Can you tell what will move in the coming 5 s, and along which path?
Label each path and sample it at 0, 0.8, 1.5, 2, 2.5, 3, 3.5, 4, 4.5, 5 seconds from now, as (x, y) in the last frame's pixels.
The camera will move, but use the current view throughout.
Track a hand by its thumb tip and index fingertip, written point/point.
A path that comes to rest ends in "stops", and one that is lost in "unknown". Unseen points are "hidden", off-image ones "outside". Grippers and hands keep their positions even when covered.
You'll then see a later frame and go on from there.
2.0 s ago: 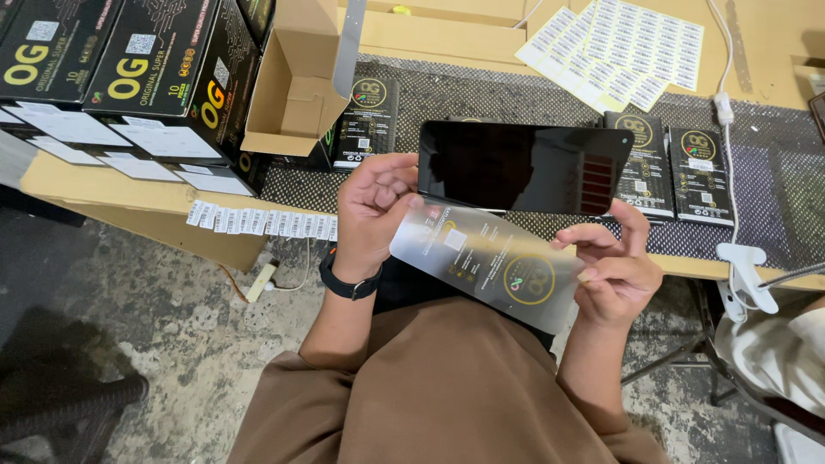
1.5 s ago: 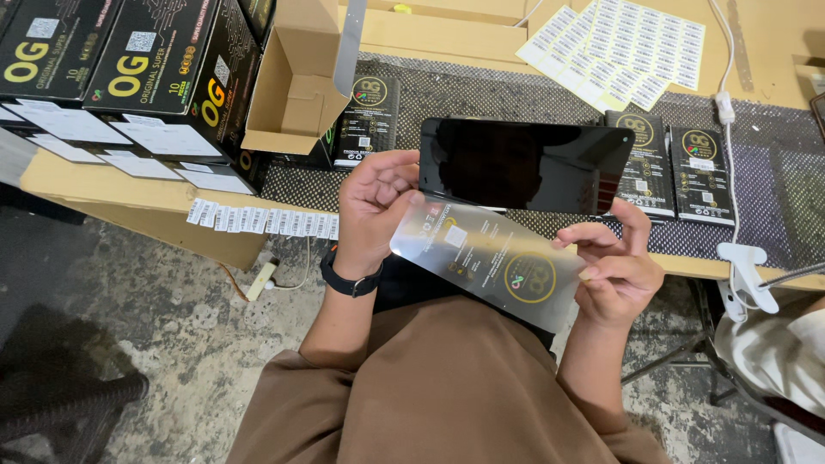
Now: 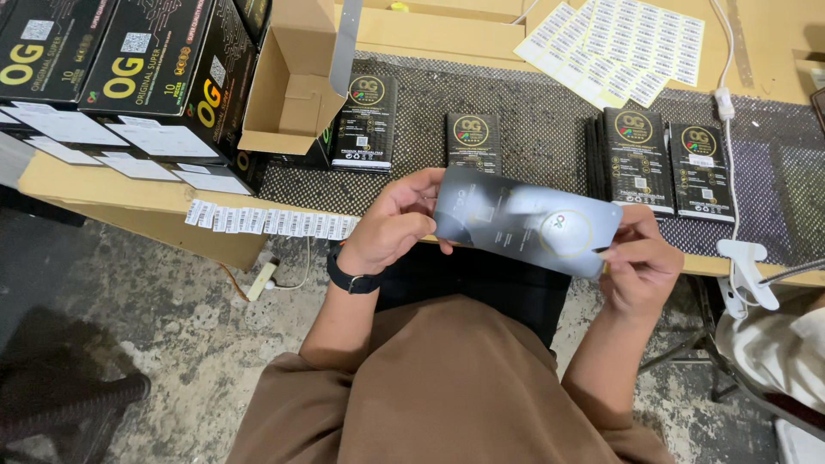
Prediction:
phone display panel with flex cable: (526, 217) (522, 227) (520, 229) (518, 229) (519, 231) (517, 263) (521, 171) (502, 159) (494, 159) (485, 147)
clear printed protective film: (523, 222) (522, 217) (526, 202) (525, 202) (526, 203) (538, 229) (522, 170) (503, 158) (494, 158) (485, 147)
left hand: (435, 229)/(463, 180) (446, 218)/(463, 197) (451, 195)/(456, 205) (453, 196)/(455, 208) (453, 198)/(452, 212) (465, 220)/(444, 241) (453, 183)/(452, 177) (481, 212)/(471, 192) (476, 212)/(463, 196) (473, 198)/(457, 185)
right hand: (610, 262)/(608, 255) (605, 244)/(605, 241) (617, 211)/(621, 210) (616, 209)/(619, 209) (616, 213)/(622, 213) (636, 229)/(635, 232) (640, 238)/(642, 241) (476, 250)/(473, 194) (497, 215)/(493, 161) (533, 154)/(531, 124)

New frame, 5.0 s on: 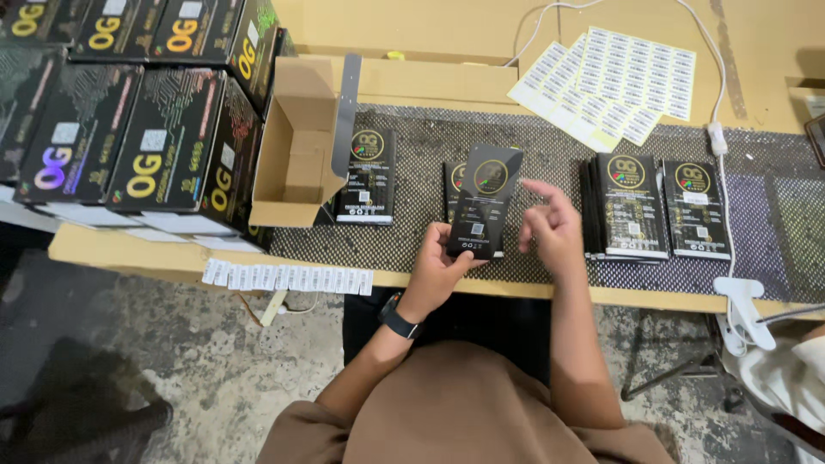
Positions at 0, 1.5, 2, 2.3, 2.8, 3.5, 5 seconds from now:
phone display panel with flex cable: (483, 202) (506, 207) (497, 230) (503, 222) (502, 217) (518, 203) (498, 216)
clear printed protective film: (483, 202) (506, 207) (497, 230) (503, 222) hidden hidden hidden
small white barcode sticker: (365, 281) (365, 281) (365, 281) (365, 281) (365, 281) (365, 281) (568, 207)
left hand: (474, 252)/(458, 238) (478, 252)/(465, 235) (488, 204)/(478, 164) (482, 184)/(490, 159) (513, 227)/(509, 187) (491, 280)/(505, 221) (483, 285)/(505, 237)
right hand: (529, 211)/(526, 182) (511, 223)/(514, 215) (502, 244)/(506, 231) (512, 236)/(514, 222) (522, 236)/(529, 197) (503, 280)/(538, 257) (570, 209)/(585, 204)

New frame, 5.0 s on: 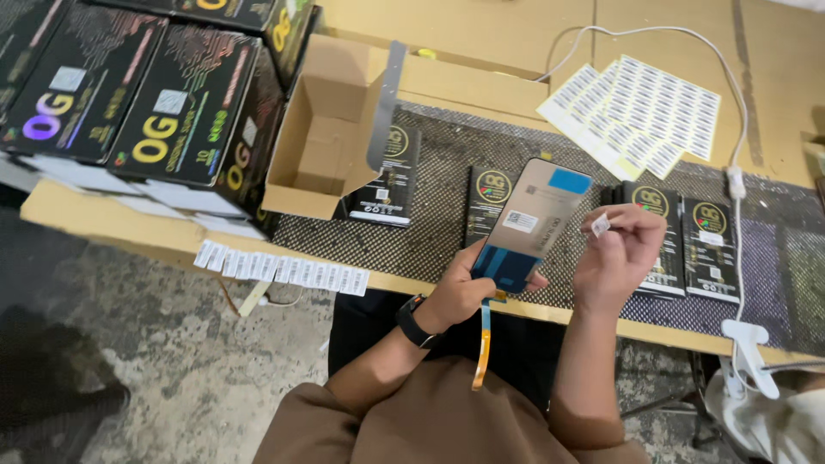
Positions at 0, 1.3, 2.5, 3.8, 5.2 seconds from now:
phone display panel with flex cable: (530, 226) (541, 238) (523, 220) (603, 247) (561, 243)
clear printed protective film: hidden hidden hidden (603, 247) (561, 243)
black OG packaging sleeve: (486, 209) (486, 209) (486, 209) (499, 233) (515, 249)
small white barcode sticker: (601, 226) (547, 218) hidden hidden hidden
left hand: (503, 296)/(535, 248) (514, 304)/(546, 263) (506, 278)/(518, 226) (496, 277)/(506, 223) (518, 287)/(521, 213)
right hand: (600, 228)/(615, 225) (581, 211)/(674, 193) (527, 290)/(547, 239) (578, 271)/(599, 259) (559, 270)/(557, 248)

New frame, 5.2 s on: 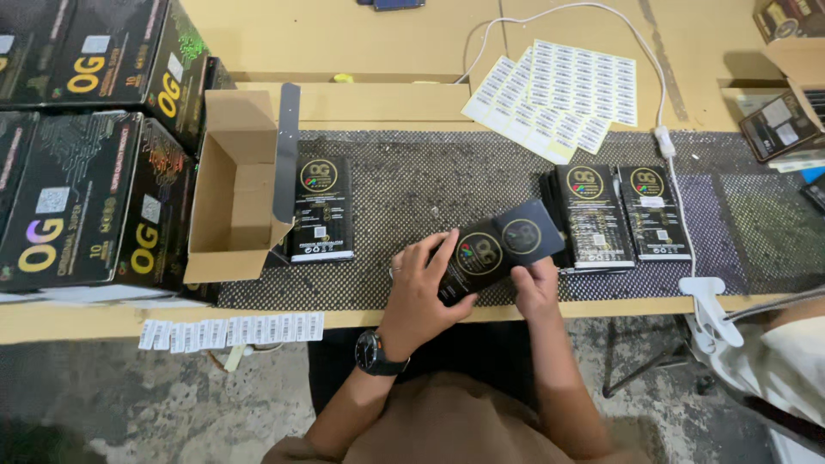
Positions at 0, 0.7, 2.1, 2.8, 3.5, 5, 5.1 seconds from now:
black OG packaging sleeve: (458, 266) (449, 236) (583, 217) stops
left hand: (473, 299)/(457, 228) (478, 267)/(424, 200) (581, 314)/(577, 249) (581, 318)/(577, 253) (573, 323)/(571, 258) (370, 254)/(341, 226) (370, 253)/(345, 233)
right hand: (517, 267)/(511, 245) (481, 302)/(479, 235) (598, 244)/(616, 220) (603, 245)/(618, 221) (610, 247)/(620, 224) (422, 290)/(452, 294) (421, 288)/(448, 293)

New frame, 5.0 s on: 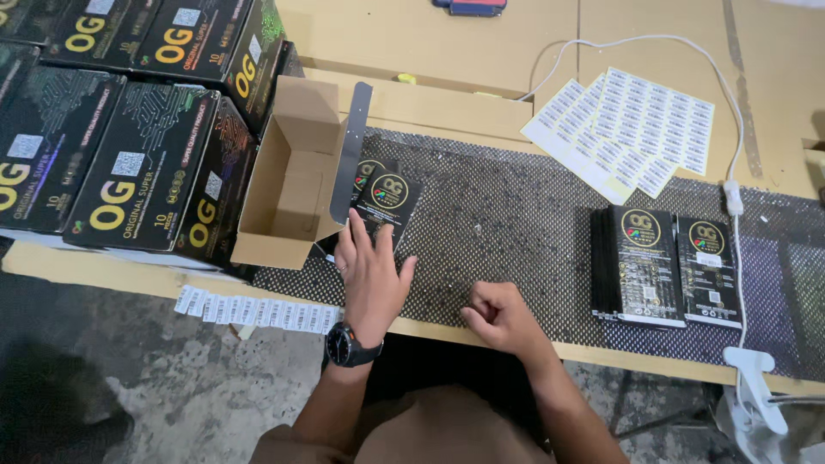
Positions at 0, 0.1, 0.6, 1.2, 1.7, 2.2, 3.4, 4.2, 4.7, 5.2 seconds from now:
black OG packaging sleeve: (378, 219) (380, 218) (411, 238) (449, 272) (473, 304) (471, 297) (449, 256) stops
phone display panel with flex cable: hidden hidden hidden hidden hidden (581, 322) (539, 338) (497, 250) (527, 223) (510, 233)
left hand: (413, 259)/(390, 226) (413, 258)/(393, 233) (420, 273)/(409, 223) (432, 309)/(455, 255) (442, 318)/(474, 282) (455, 328)/(462, 267) (491, 360)/(528, 310) (478, 337)/(469, 230) (517, 347)/(505, 216) (514, 355)/(509, 223)
right hand: (461, 305)/(490, 315) (460, 304)/(485, 313) (481, 283)/(487, 251) (520, 264)/(515, 263) (512, 319)/(499, 303) (622, 346)/(602, 343) (577, 292)/(565, 274) (536, 342)/(487, 308) (504, 334)/(498, 311) (497, 322)/(500, 336)

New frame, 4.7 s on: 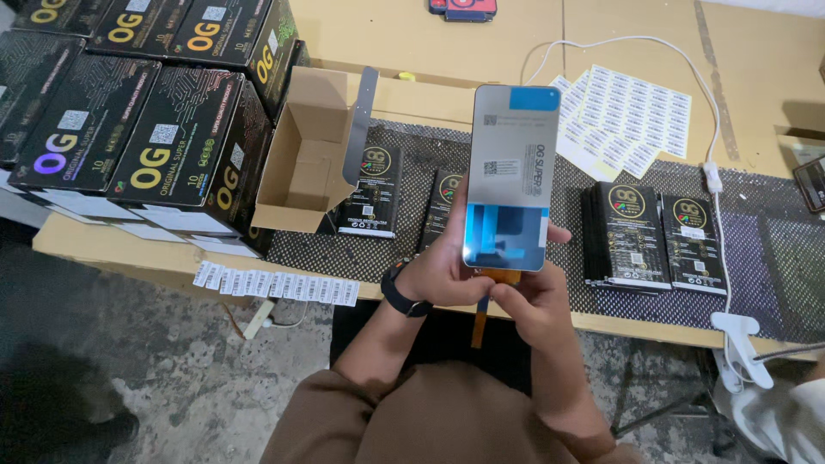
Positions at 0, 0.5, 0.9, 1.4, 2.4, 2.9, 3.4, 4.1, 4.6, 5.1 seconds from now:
phone display panel with flex cable: (512, 178) (497, 187) (513, 192) (526, 186) (511, 163) (483, 159) (462, 159) (496, 185) (497, 190) (501, 194)
left hand: (505, 278)/(491, 165) (503, 288)/(495, 178) (511, 295)/(494, 186) (511, 280)/(505, 190) (498, 240)/(492, 172) (468, 226)/(460, 165) (450, 215)/(451, 162) (460, 238)/(464, 190) (462, 247)/(466, 195) (489, 271)/(469, 195)
right hand: (496, 286)/(490, 269) (489, 274)/(492, 287) (510, 271)/(509, 281) (516, 267)/(512, 271) (495, 271)/(507, 258) (465, 316)/(492, 297) (453, 333)/(448, 320) (480, 272)/(486, 242) (478, 269)/(484, 239) (487, 261)/(491, 240)

